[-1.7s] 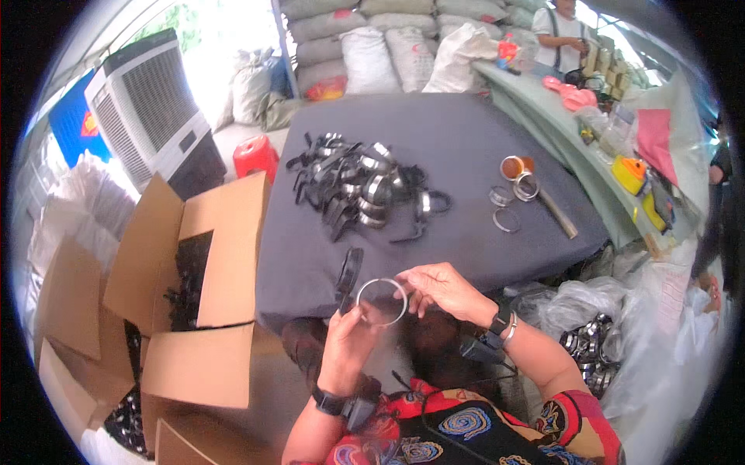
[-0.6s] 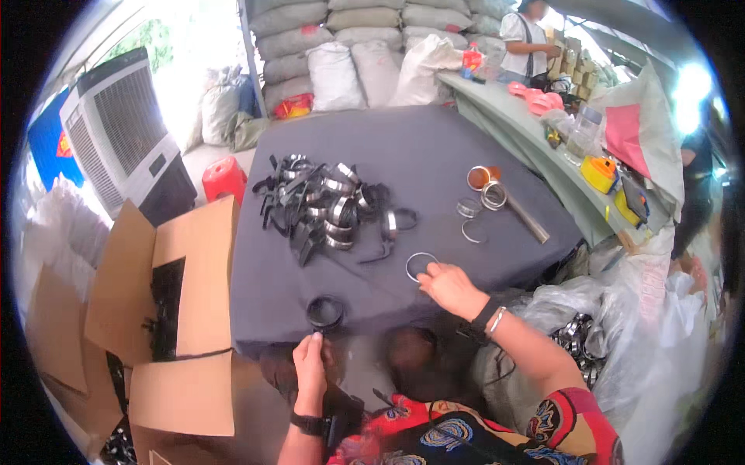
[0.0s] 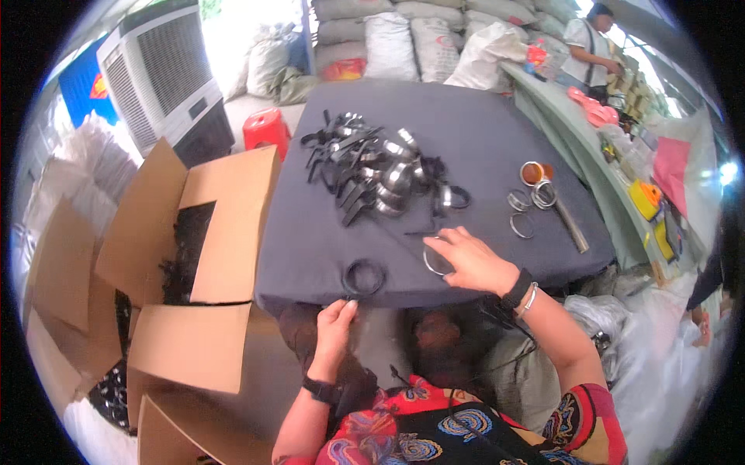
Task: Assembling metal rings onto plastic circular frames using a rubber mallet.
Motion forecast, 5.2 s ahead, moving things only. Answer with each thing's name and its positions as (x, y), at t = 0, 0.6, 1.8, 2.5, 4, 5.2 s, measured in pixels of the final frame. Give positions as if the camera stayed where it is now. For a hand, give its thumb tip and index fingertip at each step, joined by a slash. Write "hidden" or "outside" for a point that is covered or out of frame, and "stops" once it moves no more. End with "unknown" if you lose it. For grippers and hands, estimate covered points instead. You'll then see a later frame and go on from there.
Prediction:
rubber mallet with amber head: (556, 202) (556, 202) (556, 202) (553, 206) (544, 199) (425, 215)
silver metal ring: (440, 258) (360, 279) hidden (360, 276) (356, 271) (309, 271)
black plastic circular frame: (363, 279) (360, 285) hidden (359, 280) (355, 275) (309, 275)
left hand: (351, 304)/(355, 316) (357, 306)/(361, 319) (350, 305)/(359, 308) (350, 301)/(354, 315) (346, 298)/(350, 312) (305, 299)/(313, 308)
right hand: (450, 274)/(430, 240) (380, 293)/(343, 272) (327, 289)/(323, 261) (576, 235)/(585, 235) (544, 221)/(548, 228) (432, 251)/(427, 203)

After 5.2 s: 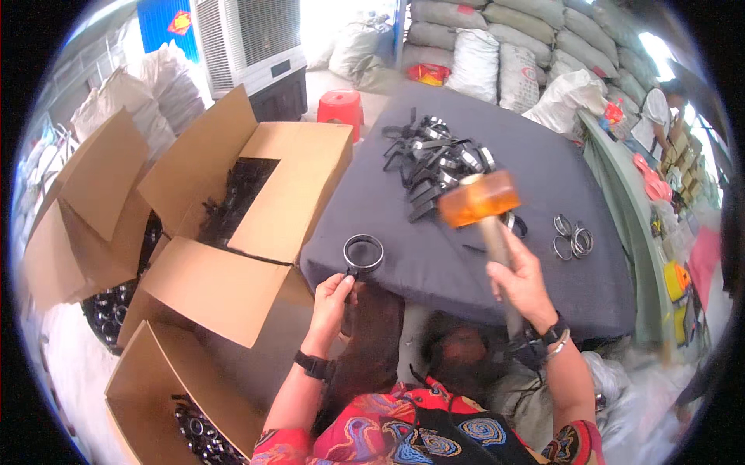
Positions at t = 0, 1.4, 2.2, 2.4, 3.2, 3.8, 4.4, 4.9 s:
rubber mallet with amber head: (491, 232) (377, 241) (426, 220) (454, 237) (493, 245) (421, 206) (408, 257) (363, 242)
silver metal ring: (363, 251) (363, 253) (193, 274) (143, 369) hidden hidden hidden hidden
black plastic circular frame: (362, 256) (362, 257) (195, 276) (145, 369) hidden hidden hidden hidden
black frame with metal ring: hidden hidden hidden hidden (435, 216) (358, 253) stops
left hand: (351, 277)/(355, 288) (354, 281)/(359, 291) (205, 294)/(219, 298) (145, 353)/(154, 337) (438, 229)/(426, 225) (347, 279)/(351, 286) (353, 281)/(357, 290) (351, 280)/(356, 289)
right hand: (490, 267)/(497, 222) (402, 290)/(383, 247) (435, 241)/(439, 203) (455, 266)/(457, 241) (473, 275)/(487, 245) (426, 254)/(433, 195) (419, 295)/(424, 250) (390, 293)/(374, 246)

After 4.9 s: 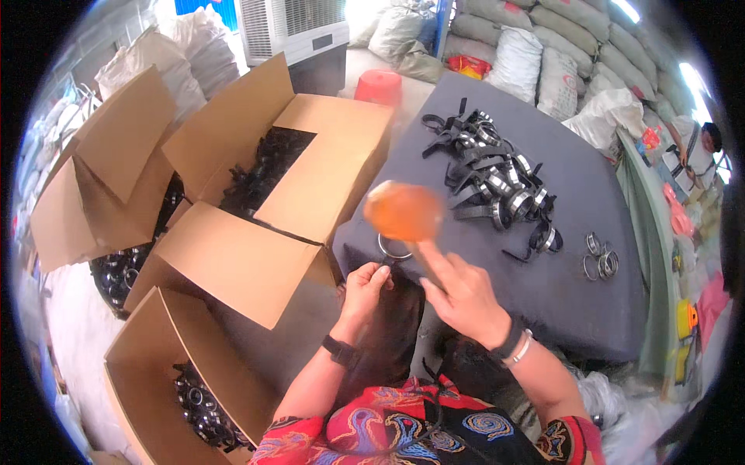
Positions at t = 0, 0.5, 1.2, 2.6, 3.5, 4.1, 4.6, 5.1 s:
rubber mallet with amber head: (419, 236) (523, 237) (539, 267) (437, 220) (435, 225) (487, 235) (425, 267) (423, 208)
black frame with metal ring: (395, 244) (144, 303) hidden hidden hidden hidden hidden hidden
black frame with metal ring: hidden hidden (466, 197) (393, 245) (403, 250) (403, 244) stops
left hand: (386, 268)/(390, 278) (170, 309)/(172, 303) (477, 226)/(466, 215) (377, 270)/(377, 280) (388, 271)/(388, 281) (387, 271)/(389, 282) (388, 272)/(390, 282) (392, 269)/(394, 278)
right hand: (430, 288)/(423, 239) (505, 267)/(517, 235) (521, 294)/(535, 264) (442, 264)/(446, 211) (443, 251)/(444, 205) (472, 281)/(488, 234) (436, 310)/(432, 263) (429, 249)/(433, 197)

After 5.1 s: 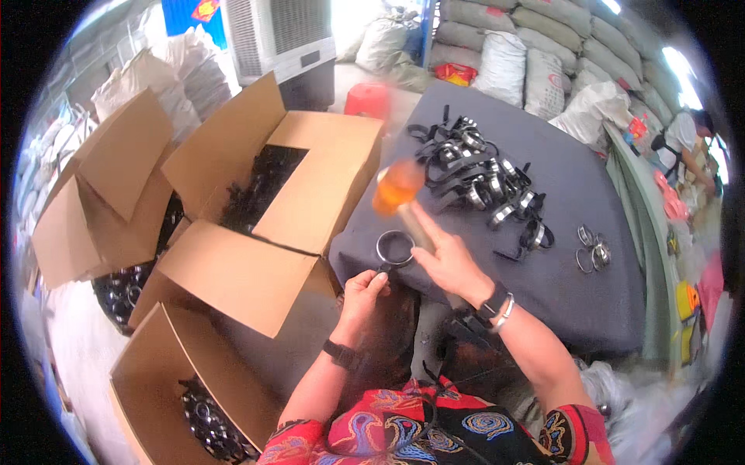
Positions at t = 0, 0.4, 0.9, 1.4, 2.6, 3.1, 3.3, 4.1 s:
rubber mallet with amber head: (410, 215) (493, 215) (533, 255) (528, 258) (445, 211) (466, 249) (452, 266) (481, 207)
black frame with metal ring: (395, 249) (205, 264) hidden hidden hidden hidden hidden hidden
black frame with metal ring: hidden hidden hidden (434, 170) (395, 252) (396, 252) (390, 253) (267, 245)
left hand: (385, 276)/(388, 285) (211, 287)/(218, 286) (287, 232)/(292, 223) (450, 200)/(443, 186) (381, 277)/(384, 288) (380, 278)/(384, 289) (379, 279)/(381, 291) (263, 278)/(281, 284)
right hand: (417, 254)/(418, 204) (482, 254)/(494, 217) (515, 281)/(521, 266) (508, 286)/(518, 264) (445, 249)/(455, 198) (451, 293)/(464, 244) (451, 310)/(463, 261) (480, 250)/(490, 207)

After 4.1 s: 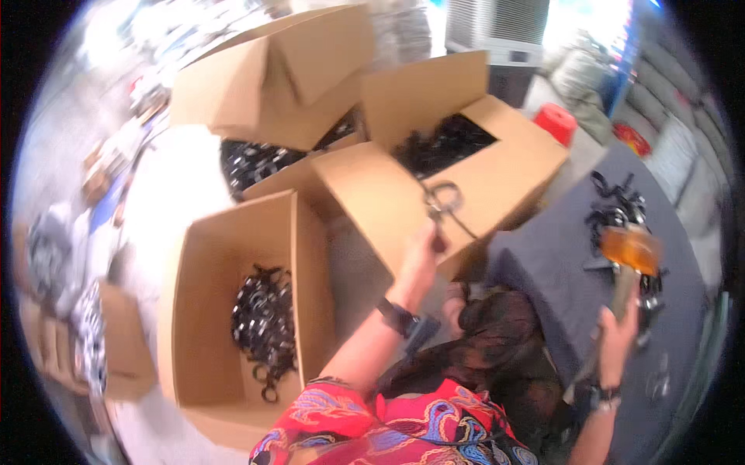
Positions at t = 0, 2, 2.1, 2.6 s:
rubber mallet with amber head: (625, 277) (589, 277) (606, 248) (617, 271)
left hand: (422, 224)/(434, 240) (513, 280)/(510, 290) (511, 283)/(508, 294) (515, 286)/(511, 299)
right hand: (606, 312)/(630, 282) (580, 319)/(604, 277) (591, 291)/(618, 245) (577, 307)/(607, 271)

